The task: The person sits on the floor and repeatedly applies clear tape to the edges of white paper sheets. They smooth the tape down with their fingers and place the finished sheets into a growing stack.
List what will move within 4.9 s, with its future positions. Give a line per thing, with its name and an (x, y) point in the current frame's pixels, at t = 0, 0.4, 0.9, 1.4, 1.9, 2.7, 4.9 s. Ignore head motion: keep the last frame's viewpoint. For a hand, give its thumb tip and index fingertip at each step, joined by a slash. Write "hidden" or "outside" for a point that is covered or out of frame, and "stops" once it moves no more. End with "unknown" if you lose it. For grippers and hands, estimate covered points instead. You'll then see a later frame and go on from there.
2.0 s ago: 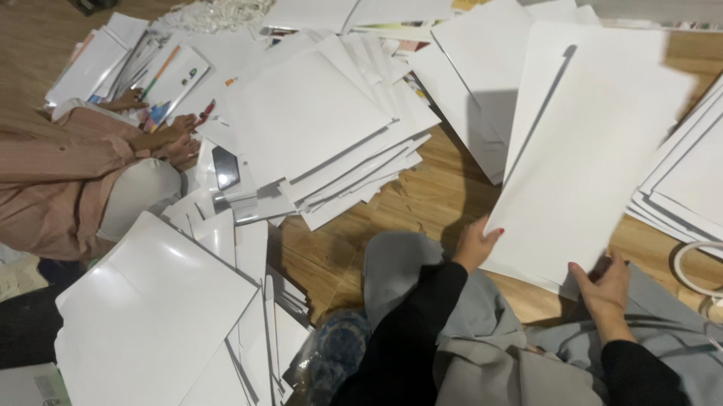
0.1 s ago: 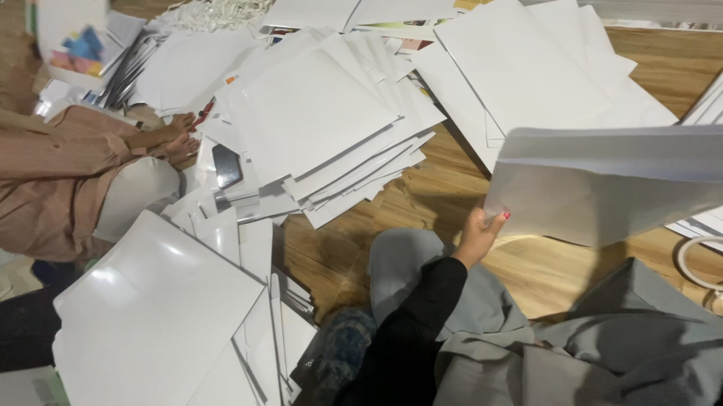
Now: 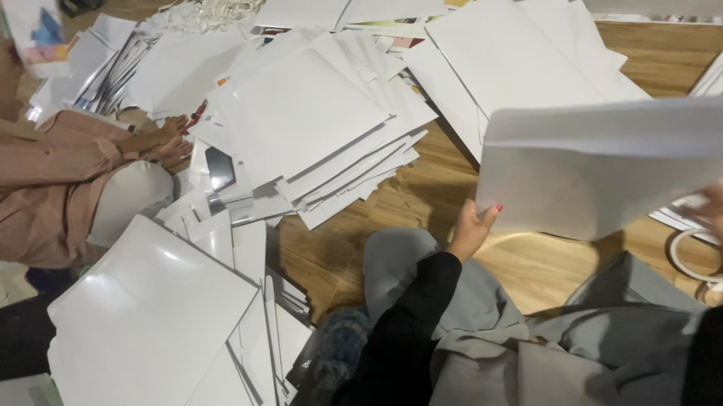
glossy white paper sheet: (599, 167) (596, 142) (549, 191) (557, 154) (577, 57) (528, 66) (528, 66)
left hand: (502, 208)/(490, 209) (489, 232)/(481, 227) (501, 249)/(491, 242) (495, 238)/(499, 218) (504, 101)/(496, 87) (491, 161)/(468, 143) (481, 269)/(483, 232)

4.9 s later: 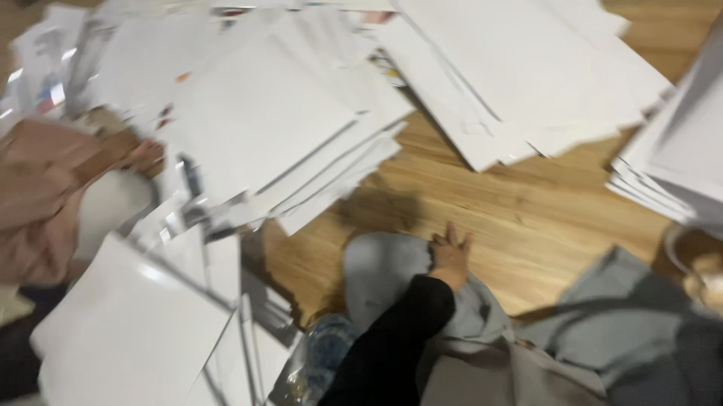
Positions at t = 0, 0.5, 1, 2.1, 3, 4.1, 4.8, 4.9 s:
glossy white paper sheet: hidden (442, 176) (452, 146) (552, 138) (521, 169) (519, 168) (528, 165) (530, 161)
roll of tape: (694, 248) hidden hidden (690, 238) (557, 247) (529, 289) (524, 284) (532, 280)
left hand: (467, 274)/(469, 234) (415, 219)/(439, 210) (443, 228)/(445, 214) (492, 198)/(486, 184) (534, 242)/(536, 237) (475, 256)/(478, 247) (482, 251)/(488, 246) (485, 252)/(491, 246)

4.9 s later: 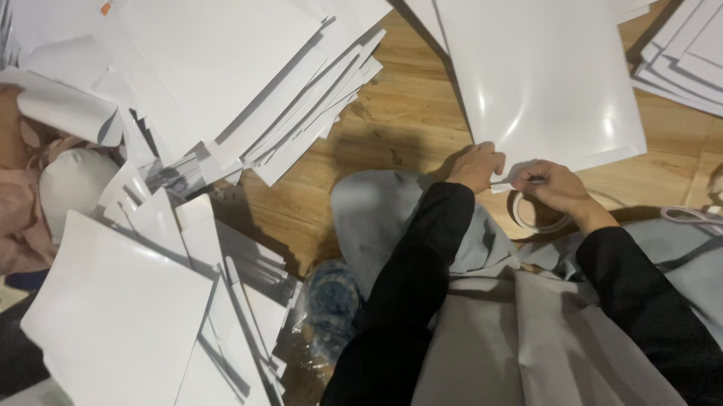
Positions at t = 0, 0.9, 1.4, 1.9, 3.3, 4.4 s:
glossy white paper sheet: (542, 70) (534, 68) (533, 67) (533, 65) (543, 83) (545, 87)
roll of tape: (540, 210) (543, 207) (545, 205) (547, 205) (545, 208) (565, 203)
left hand: (489, 185)/(495, 178) (486, 172)/(493, 174) (487, 171)/(492, 172) (486, 169)/(493, 171) (495, 188)/(501, 168) (489, 174)/(493, 171)
right hand: (514, 189)/(513, 190) (511, 189)/(511, 189) (513, 186)/(510, 184) (516, 187)/(514, 186) (515, 186)/(515, 182) (532, 188)/(529, 181)

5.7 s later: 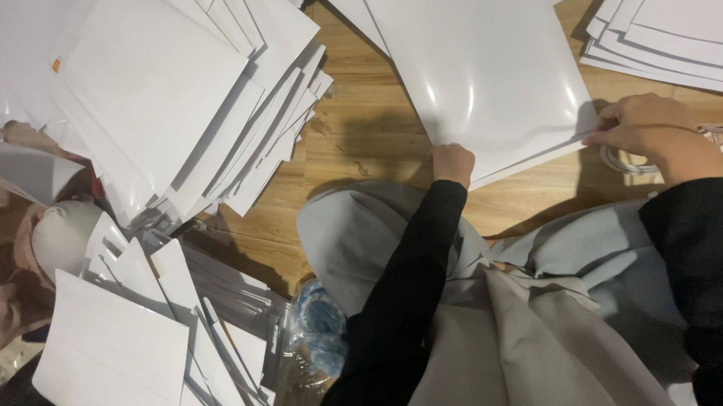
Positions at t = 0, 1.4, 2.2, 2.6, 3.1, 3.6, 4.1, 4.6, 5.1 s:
glossy white paper sheet: (480, 68) (482, 72) (481, 76) (481, 78) (438, 69) (437, 69) (437, 72) (437, 72) (442, 81)
roll of tape: (633, 150) (638, 158) (639, 160) (637, 163) (580, 193) (575, 188) (573, 193) (561, 196) (572, 189)
left hand: (450, 170)/(456, 169) (452, 177)/(457, 169) (451, 173)/(459, 170) (451, 173)/(456, 166) (412, 171)/(415, 171) (492, 229)/(464, 191) (522, 203)/(520, 167) (518, 201)/(527, 169) (519, 199)/(531, 163)
right hand: (579, 140)/(602, 145) (601, 128)/(610, 134) (601, 126)/(610, 136) (598, 128)/(613, 134) (553, 168)/(555, 166) (541, 166)/(547, 167) (541, 169)/(547, 167) (537, 165)/(555, 151) (543, 165)/(547, 170)

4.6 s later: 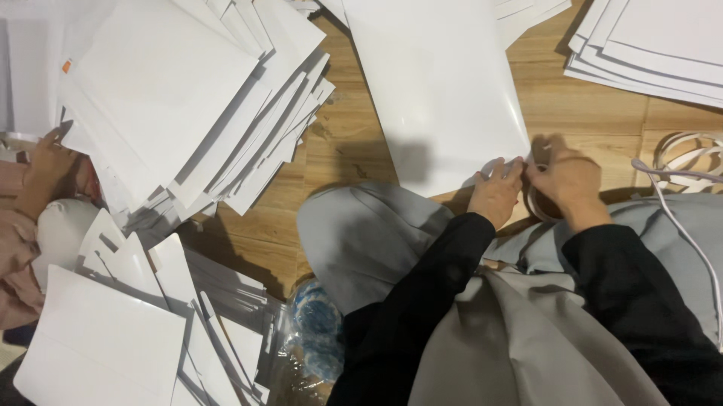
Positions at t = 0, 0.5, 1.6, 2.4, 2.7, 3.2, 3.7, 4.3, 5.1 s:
glossy white paper sheet: (435, 79) (439, 87) (436, 86) (436, 75) (458, 75) outside outside stops
glossy white paper sheet: (669, 27) (669, 27) (669, 27) (669, 27) (669, 27) (669, 27) (669, 27) outside (450, 104)
roll of tape: (554, 194) (563, 187) (595, 175) (614, 178) stops
left hand: (513, 200)/(520, 169) (513, 198)/(525, 163) (519, 198)/(530, 157) (411, 163)/(395, 157) (426, 166)/(427, 150) outside (473, 225)/(461, 155) (474, 231)/(465, 153) (440, 181)/(436, 175)
right hand: (531, 163)/(547, 151) (536, 163)/(540, 168) (598, 115)/(613, 120) (528, 179)/(531, 152) (536, 175)/(547, 138) (544, 162)/(559, 125) outside outside (641, 130)/(640, 129)

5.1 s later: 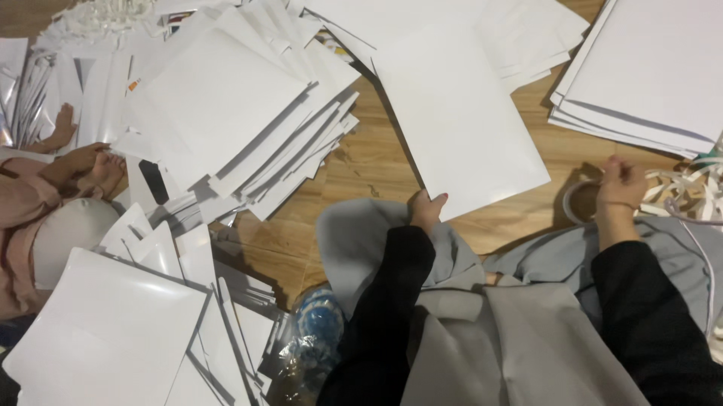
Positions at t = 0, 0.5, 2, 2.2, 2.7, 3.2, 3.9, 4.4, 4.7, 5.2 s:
roll of tape: (590, 202) (590, 202) (507, 217) (486, 213) (476, 213) (473, 213) (477, 205) (555, 166) (574, 161) (579, 165)
left hand: (444, 193)/(441, 191) (443, 198)/(415, 170) (446, 197)/(443, 189) (444, 205)/(441, 201) (440, 198)/(441, 199) (437, 202)/(441, 200) (448, 204)/(446, 195) stops
right hand: (612, 161)/(612, 161) (618, 186)/(624, 180) (484, 204)/(487, 205) (459, 203)/(462, 202) (452, 203)/(455, 199) (454, 204)/(459, 201) (461, 203)/(455, 189) (521, 171)/(529, 167) (540, 166)/(554, 165) (548, 162)/(557, 167)

